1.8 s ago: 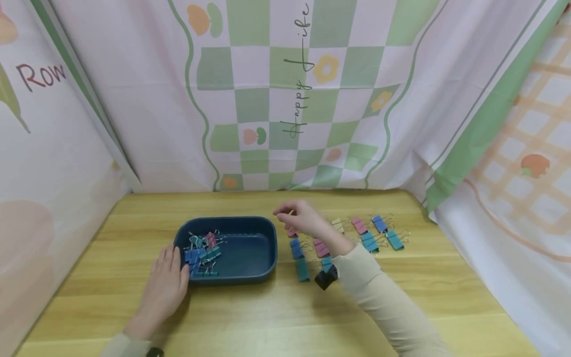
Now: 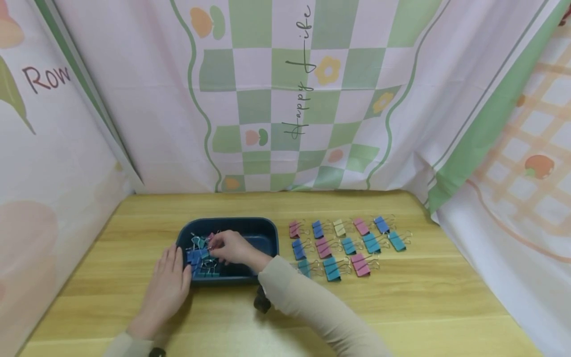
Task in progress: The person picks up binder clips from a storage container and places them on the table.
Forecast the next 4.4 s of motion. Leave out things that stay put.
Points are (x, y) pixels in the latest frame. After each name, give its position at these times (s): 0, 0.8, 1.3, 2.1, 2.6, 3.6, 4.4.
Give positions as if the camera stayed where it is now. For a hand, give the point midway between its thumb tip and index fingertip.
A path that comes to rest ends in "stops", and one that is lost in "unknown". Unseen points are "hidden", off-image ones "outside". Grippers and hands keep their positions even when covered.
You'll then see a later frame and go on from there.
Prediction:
teal binder clip: (210, 257) (227, 256) (244, 246) (281, 233) (313, 229) (377, 240) (385, 263)
right hand: (222, 253) (239, 245) (258, 234) (294, 220) (330, 216) (399, 223) (408, 250)

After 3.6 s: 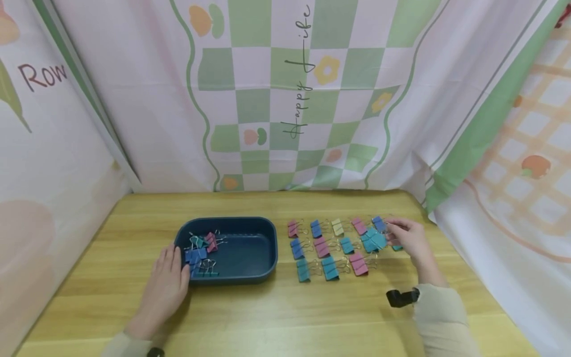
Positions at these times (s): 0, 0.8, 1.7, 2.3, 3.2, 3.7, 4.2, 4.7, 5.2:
teal binder clip: (376, 239) (383, 262) stops
right hand: (397, 223) (406, 249) (398, 227) (351, 209) (267, 221) (233, 243) (221, 256) (214, 263) (218, 263)

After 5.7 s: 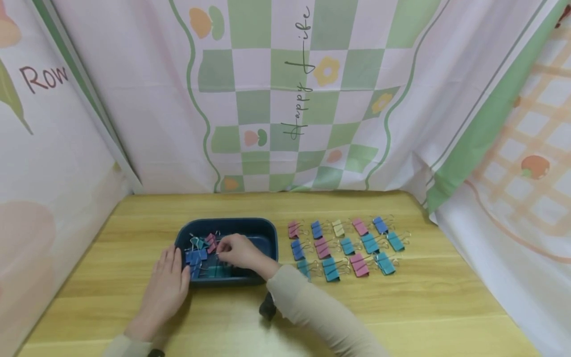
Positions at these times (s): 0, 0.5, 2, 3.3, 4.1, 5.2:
teal binder clip: (218, 272) (233, 262) (307, 230) (390, 237) (409, 260) (408, 260)
right hand: (230, 257) (243, 246) (319, 215) (413, 223) (433, 249) (401, 214)

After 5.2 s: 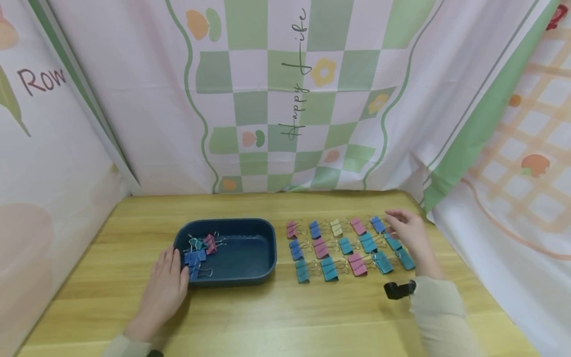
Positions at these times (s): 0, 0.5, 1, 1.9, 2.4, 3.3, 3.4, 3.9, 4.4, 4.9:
blue binder clip: (194, 271) (194, 271) (194, 271) (194, 271) (194, 271) (193, 271) (193, 271) (196, 271) (214, 255) (240, 249)
right hand: (398, 213) (345, 199) (297, 202) (234, 232) (214, 256) (208, 267) (207, 267) (212, 264) (231, 251) (262, 243)

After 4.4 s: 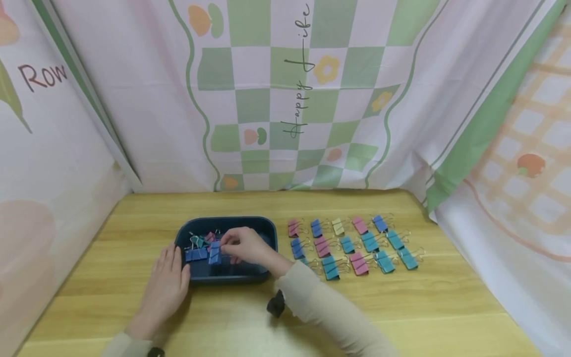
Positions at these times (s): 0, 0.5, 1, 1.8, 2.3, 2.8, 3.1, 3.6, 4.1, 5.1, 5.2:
blue binder clip: (215, 253) (241, 247) (271, 248) (301, 282) (307, 295) stops
right hand: (233, 249) (263, 242) (294, 240) (325, 271) (329, 285) (329, 286) (329, 279) (319, 245) (283, 221) (230, 227) (229, 228)

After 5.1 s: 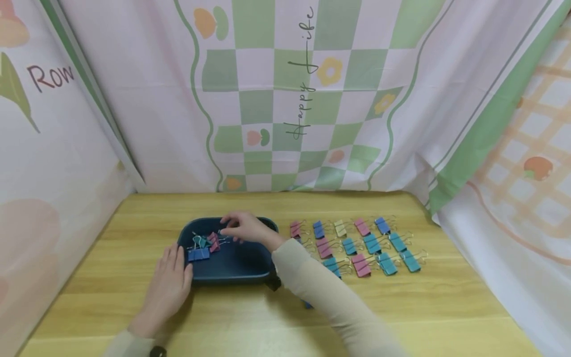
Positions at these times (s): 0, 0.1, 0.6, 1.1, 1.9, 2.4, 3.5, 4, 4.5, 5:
pink binder clip: (213, 242) (213, 242) (213, 242) (227, 243) (244, 246) (257, 246) (300, 256) (323, 270) (335, 285) (336, 293)
right hand: (233, 228) (232, 228) (228, 236) (233, 234) (255, 234) (268, 233) (317, 240) (344, 257) (357, 273) (357, 282)

